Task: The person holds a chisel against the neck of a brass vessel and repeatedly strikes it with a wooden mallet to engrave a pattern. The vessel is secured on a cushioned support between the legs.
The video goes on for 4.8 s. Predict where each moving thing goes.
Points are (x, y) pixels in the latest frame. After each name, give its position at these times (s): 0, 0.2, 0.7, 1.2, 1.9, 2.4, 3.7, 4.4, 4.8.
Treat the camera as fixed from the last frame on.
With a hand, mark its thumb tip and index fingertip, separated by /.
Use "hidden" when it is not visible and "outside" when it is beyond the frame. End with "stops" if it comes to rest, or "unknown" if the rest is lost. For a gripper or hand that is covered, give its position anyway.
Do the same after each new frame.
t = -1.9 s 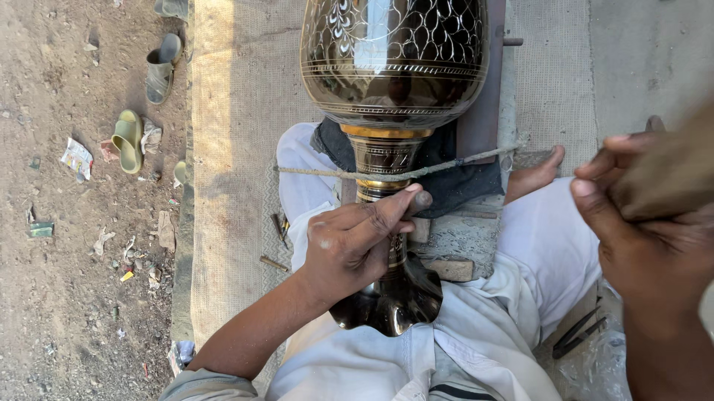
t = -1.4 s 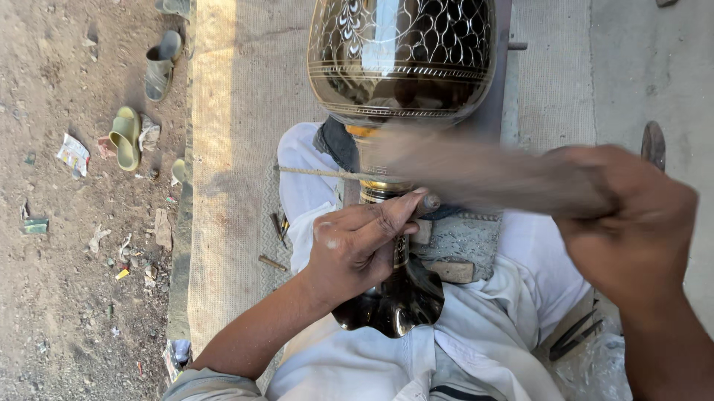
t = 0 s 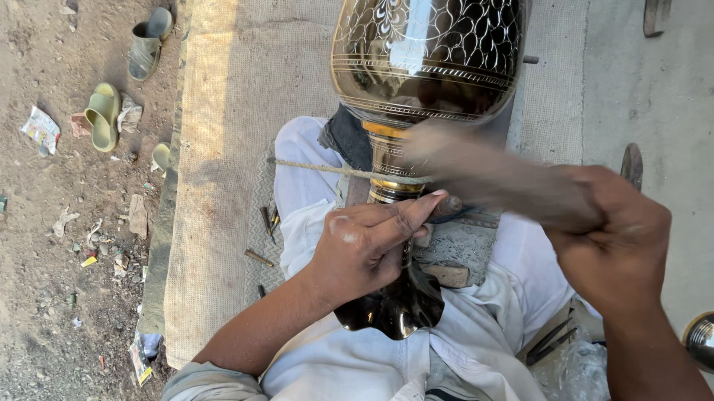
wooden mallet stick: (519, 184) (492, 188) (486, 183) (503, 177) (504, 198) (483, 197) (541, 153) (490, 213) (545, 188)
small metal chisel: (444, 207) hidden hidden hidden hidden (422, 221) (421, 219) (427, 219) (431, 218)
left hand: (399, 238)/(440, 193) (398, 235)/(440, 191) (406, 231)/(441, 190) (402, 236)/(445, 186) (397, 233)/(437, 207) (386, 235)/(428, 203) (380, 240)/(416, 211) (384, 242)/(418, 223) (389, 241)/(426, 210)
right hand: (544, 211)/(555, 184) (542, 213)/(536, 183) (538, 197)/(525, 185) (533, 205)/(532, 188) (566, 238)/(558, 205) (554, 234)/(541, 200) (537, 215)/(534, 188) (550, 235)/(543, 191) (527, 223)/(541, 204)

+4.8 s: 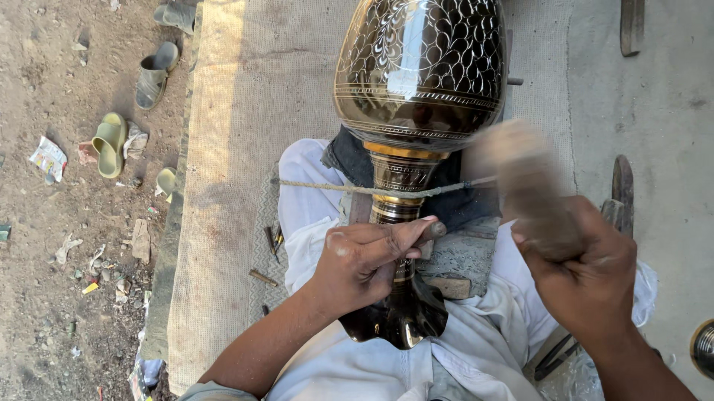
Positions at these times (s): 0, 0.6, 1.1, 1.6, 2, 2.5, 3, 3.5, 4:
wooden mallet stick: (535, 200) (470, 208) (462, 214) (457, 213) (469, 194) (449, 219) (446, 219) (423, 240) (456, 236)
small metal chisel: (431, 232) hidden hidden (410, 246) (392, 244) (384, 241) (384, 243) (377, 248) (371, 252)
left hand: (391, 255)/(425, 223) (395, 251)/(432, 219) (390, 252)/(428, 220) (384, 260)/(416, 232) (367, 257)/(399, 235) (366, 258)/(394, 234) (362, 256)/(396, 235) (372, 262)/(392, 248) (359, 253)/(376, 261)
right hand: (521, 234)/(533, 215) (527, 214)/(512, 201) (527, 234)/(520, 208) (529, 241)/(507, 205) (477, 244)/(485, 216) (484, 247)/(482, 213) (485, 248)/(487, 205) (495, 270)/(484, 221) (511, 279)/(507, 241)

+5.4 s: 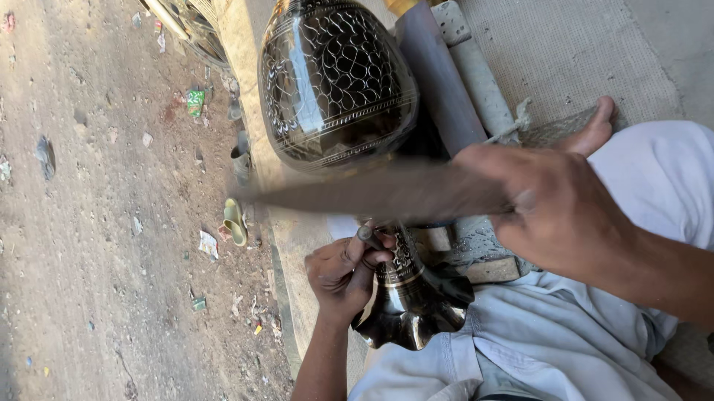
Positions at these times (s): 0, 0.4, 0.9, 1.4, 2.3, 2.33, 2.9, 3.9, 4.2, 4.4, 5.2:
wooden mallet stick: (407, 189) (397, 181) (405, 209) (401, 192) (449, 178) (449, 176) (396, 199) (392, 205) (375, 165) (390, 201) (367, 147)
small metal chisel: (369, 237) (368, 240) (364, 251) (370, 238) (374, 235) (373, 234) (364, 240) stops
right hand: (505, 204)/(468, 153) (512, 205)/(464, 179) (506, 212)/(473, 176) (500, 190)/(460, 156) (524, 186)/(494, 155) (522, 181)/(493, 148) (483, 183)/(450, 164) (497, 198)/(460, 174) (494, 202)/(463, 176) (500, 199)/(467, 172) (483, 210)/(465, 166)

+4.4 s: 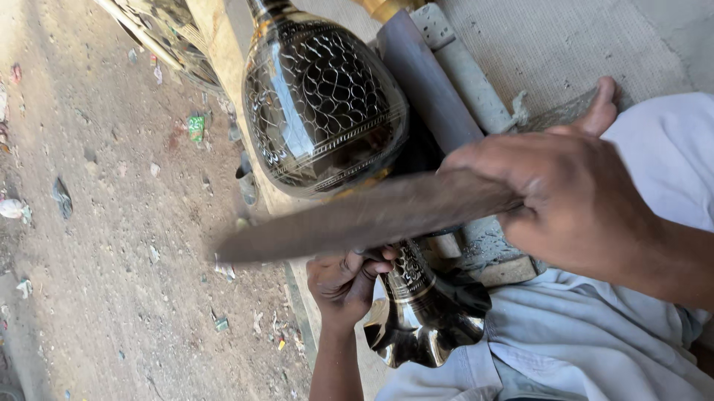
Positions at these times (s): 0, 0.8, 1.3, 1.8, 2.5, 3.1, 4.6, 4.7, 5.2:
wooden mallet stick: (390, 212) (361, 160) (402, 184) (480, 166) (625, 143) (625, 178) (583, 148) (618, 114) (640, 104)
small metal chisel: (369, 255) (366, 255) (375, 252) (409, 242) (437, 230) (447, 224) (447, 215) (443, 215) (450, 214)
left hand: (379, 261)/(369, 251) (372, 253)/(371, 242) (388, 257)/(380, 243) (403, 259)/(407, 228) (412, 254)/(427, 226) (407, 252)/(432, 233) (410, 247)/(433, 232) (407, 247)/(430, 218) (413, 244)/(435, 233)
right hand: (503, 197)/(465, 174) (487, 211)/(463, 169) (497, 210)/(470, 165) (531, 197)/(512, 141) (559, 192)/(553, 167) (616, 199)/(606, 176) (571, 162)/(564, 154) (572, 161)/(575, 147) (557, 156)/(552, 122)

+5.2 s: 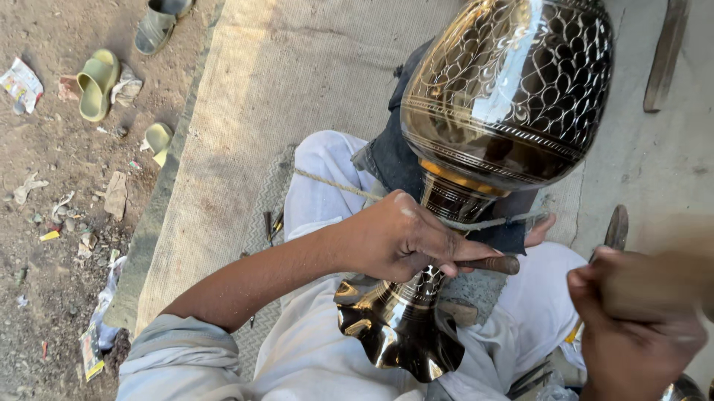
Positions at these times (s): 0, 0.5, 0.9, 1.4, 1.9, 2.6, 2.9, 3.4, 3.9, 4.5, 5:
wooden mallet stick: (658, 284) (642, 269) (549, 265) (641, 276) (652, 300) (562, 246) (588, 235) (545, 216) (534, 249) (515, 258) (508, 256)
small metal chisel: (486, 263) (483, 262) (481, 263) (484, 260) (484, 258) (393, 174) (446, 222) (436, 240) hidden hidden hidden
left hand: (424, 262)/(461, 268) (413, 261)/(473, 258) (416, 260)/(468, 264) (418, 258)/(468, 258) (409, 258)/(452, 265) (401, 211)/(406, 164) (411, 238)/(461, 208) (419, 250)/(449, 229) (409, 253)/(438, 243) (403, 253)/(431, 248) (409, 254)/(444, 237)
right hand: (570, 271)/(593, 252) (563, 279)/(587, 255) (553, 280)/(577, 265) (557, 276)/(578, 261) (553, 281)/(580, 270) (501, 285)/(520, 273) (514, 271)/(560, 257) (556, 254)/(590, 195) (586, 261)/(576, 227) (562, 276)/(559, 243) (563, 277)/(561, 244)

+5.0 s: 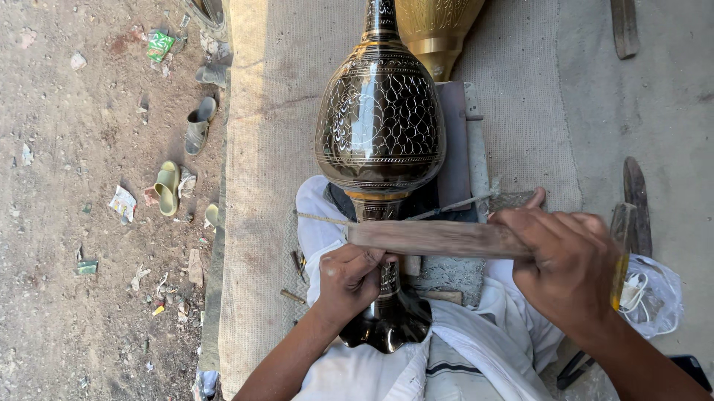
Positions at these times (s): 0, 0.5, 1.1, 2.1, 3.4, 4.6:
wooden mallet stick: (469, 239) (474, 228) (467, 226) (449, 222) (450, 239) (450, 217)
small metal chisel: hidden (397, 241) (392, 243) (384, 247) hidden (386, 243)
right hand: (524, 245)/(506, 217) (503, 248)/(502, 210) (516, 236)/(500, 206) (501, 235)/(481, 202) (505, 259)/(479, 216) (505, 234)/(487, 207)

